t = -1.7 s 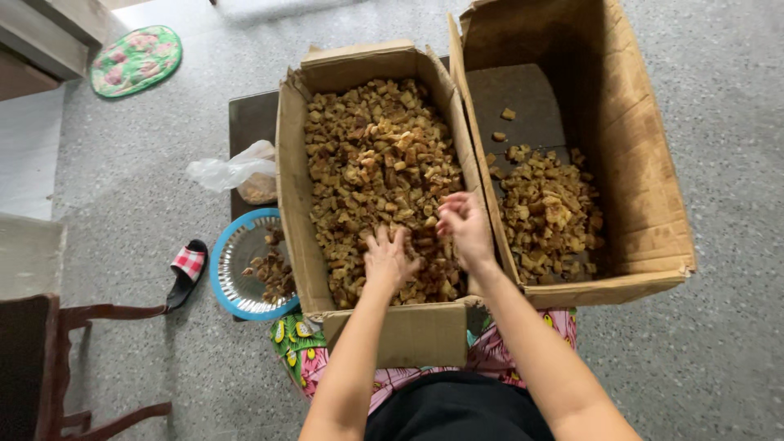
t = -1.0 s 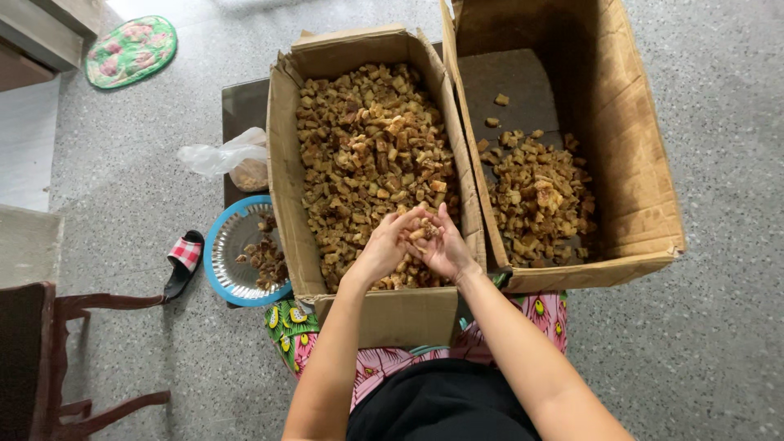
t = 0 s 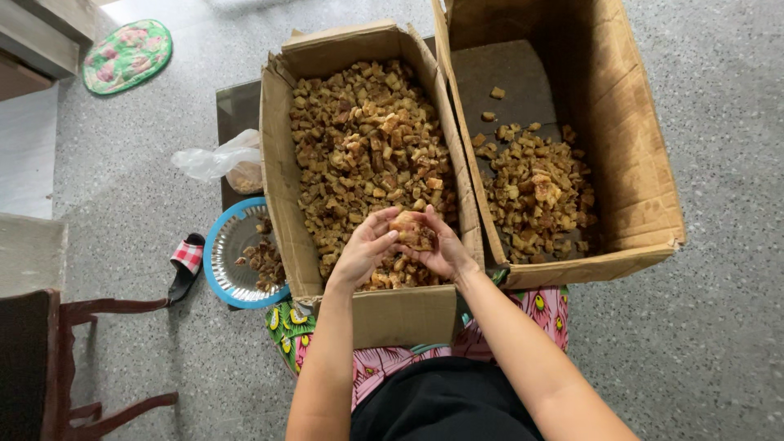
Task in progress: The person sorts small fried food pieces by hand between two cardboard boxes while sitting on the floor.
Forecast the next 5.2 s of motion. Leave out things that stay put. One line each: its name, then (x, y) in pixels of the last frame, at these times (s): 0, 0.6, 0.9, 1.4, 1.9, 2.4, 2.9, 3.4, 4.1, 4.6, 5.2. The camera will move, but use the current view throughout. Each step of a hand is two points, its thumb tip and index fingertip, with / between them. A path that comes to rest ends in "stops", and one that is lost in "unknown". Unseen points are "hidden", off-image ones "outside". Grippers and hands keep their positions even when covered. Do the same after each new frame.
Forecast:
handful of fried food pieces: (414, 230) (416, 241) (423, 231) (423, 243) (423, 241) (417, 242) (423, 236) (520, 181) hidden hidden hidden
left hand: (395, 231)/(397, 208) (404, 224)/(399, 219) (401, 226)/(402, 223) (413, 236)/(414, 222) (408, 225)/(406, 208) (379, 210)/(396, 221) (391, 220)/(392, 203) (364, 231)/(361, 221) (373, 230)/(369, 219) (377, 230)/(374, 220) (405, 192)/(396, 171)
right hand: (432, 207)/(407, 214) (416, 223)/(415, 221) (435, 214)/(423, 209) (446, 203)/(403, 215) (432, 211)/(414, 221) (420, 219)/(412, 224) (438, 213)/(421, 213) (546, 151)/(525, 165) (404, 146)/(422, 112) (404, 204)/(418, 177) (400, 259)/(395, 236)

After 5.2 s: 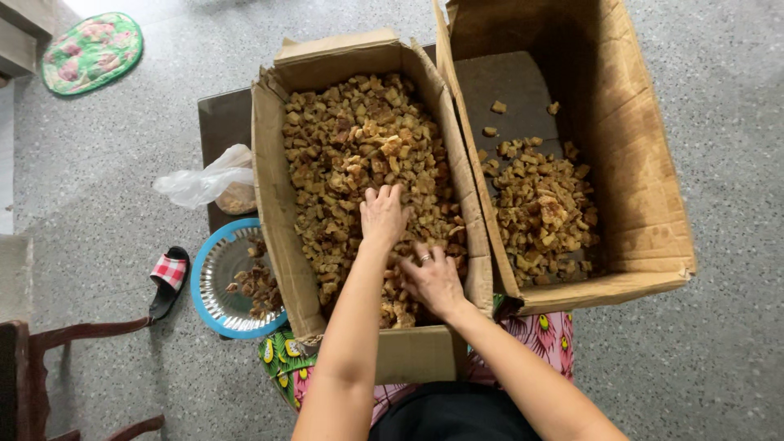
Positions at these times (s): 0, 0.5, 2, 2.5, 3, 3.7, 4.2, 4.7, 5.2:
handful of fried food pieces: hidden (425, 251) (426, 254) (426, 256) (427, 258) (536, 215) hidden hidden hidden
left hand: (407, 211)/(397, 189) (404, 239)/(398, 232) (394, 257)/(393, 240) (391, 258)/(383, 233) (415, 270)/(414, 224) (418, 267)/(413, 239) (400, 262)/(389, 232) (402, 250)/(404, 233) (381, 245)/(395, 240)
right hand: (405, 283)/(399, 259) (418, 254)/(421, 243) (442, 235)/(423, 223) (459, 226)/(420, 229) (457, 227)/(416, 230) (547, 196)/(544, 188) (487, 205)/(488, 194) (438, 227)/(406, 235) (433, 229)/(406, 237)

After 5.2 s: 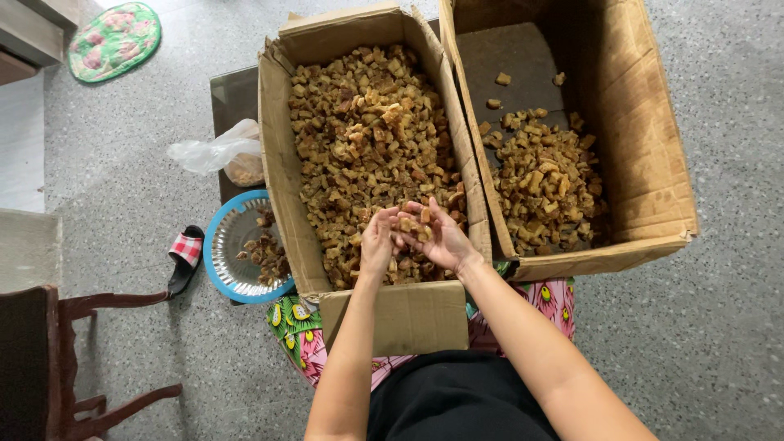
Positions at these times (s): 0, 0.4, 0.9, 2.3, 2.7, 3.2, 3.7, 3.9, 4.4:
handful of fried food pieces: (414, 224) (416, 228) (420, 227) (437, 219) (435, 220) (433, 223) (428, 227) (428, 227) (444, 217)
left hand: (384, 213)/(398, 211) (382, 215)/(384, 199) (346, 211)/(378, 199) (402, 251)/(382, 223) (383, 219)/(382, 203) (401, 212)/(401, 179) (404, 207)/(410, 191) (389, 206)/(385, 186) (365, 225)/(360, 211)
right hand: (435, 198)/(408, 205) (439, 200)/(411, 211) (441, 198)/(408, 208) (457, 197)/(435, 198) (458, 198)/(429, 197) (454, 193)/(421, 192) (444, 193)/(410, 195) (447, 196)/(415, 194) (466, 184)/(439, 195)

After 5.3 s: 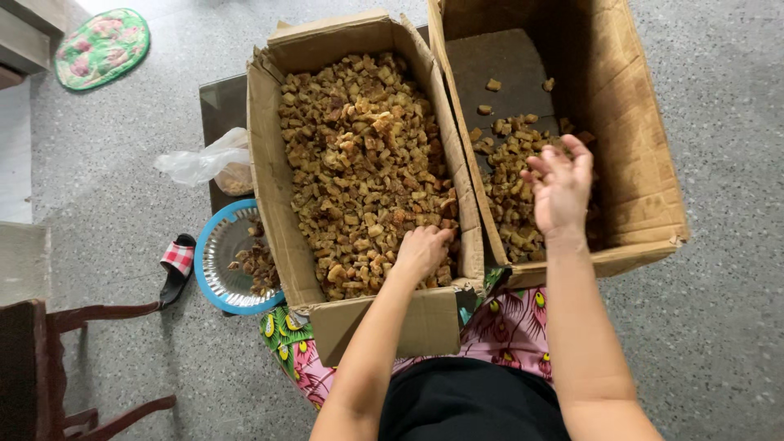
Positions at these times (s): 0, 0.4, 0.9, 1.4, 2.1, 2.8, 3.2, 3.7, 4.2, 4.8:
handful of fried food pieces: hidden hidden hidden (383, 233) (409, 233) (409, 233) (420, 231) stops
left hand: (441, 250)/(447, 234) (370, 222)/(375, 208) (395, 260)/(367, 231) (371, 240)/(366, 215) (385, 236)/(406, 191) (358, 247)/(334, 223) (379, 282)/(364, 253) (332, 213)/(358, 211) (404, 211)/(402, 192) (395, 225)/(396, 212)
right hand: (546, 150)/(562, 136) (462, 173)/(457, 166) (411, 236)/(408, 202) (394, 226)/(387, 212) (430, 198)/(394, 207) (433, 198)/(400, 203) (419, 207)/(413, 204) (436, 207)/(407, 199) (427, 205)/(401, 212) (430, 203)/(400, 198)

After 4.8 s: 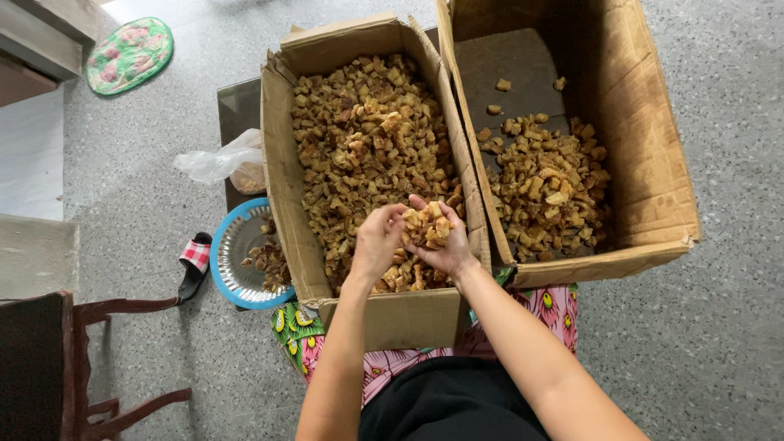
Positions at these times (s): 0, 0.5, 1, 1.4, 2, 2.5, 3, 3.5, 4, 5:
handful of fried food pieces: (426, 227) (422, 229) (425, 227) (423, 227) (421, 227) (425, 226) (427, 221) (415, 237) stops
left hand: (404, 224)/(405, 211) (382, 214)/(395, 211) (406, 224)/(404, 207) (411, 236)/(402, 219) (377, 219)/(393, 214) (397, 218)/(401, 213) (418, 233)/(418, 228) (396, 222)/(397, 217) (399, 219)/(401, 215) (403, 220)/(399, 217)
right hand: (440, 202)/(410, 197) (436, 205)/(410, 201) (435, 207)/(408, 204) (433, 206)/(405, 200) (434, 204)/(405, 200) (439, 202)/(411, 200) (439, 204)/(413, 202) (420, 210)/(407, 222) (410, 224)/(405, 225) (414, 220)/(412, 219)

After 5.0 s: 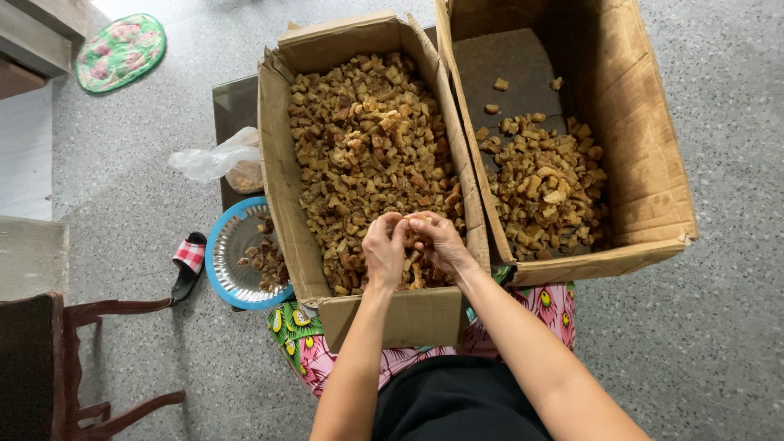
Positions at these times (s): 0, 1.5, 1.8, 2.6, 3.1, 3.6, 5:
handful of fried food pieces: (419, 241) (556, 151) hidden hidden hidden hidden hidden
left hand: (403, 220)/(400, 217) (402, 246)/(379, 216) (420, 260)/(396, 232) (391, 206)/(412, 207) (378, 218)/(378, 208) (309, 216)/(305, 207) (390, 202)/(385, 200)
right hand: (415, 220)/(412, 218) (573, 118)/(580, 111) (513, 144)/(523, 130) (435, 198)/(404, 206) (436, 199)/(409, 200) (445, 198)/(417, 201) (442, 197)/(412, 199)

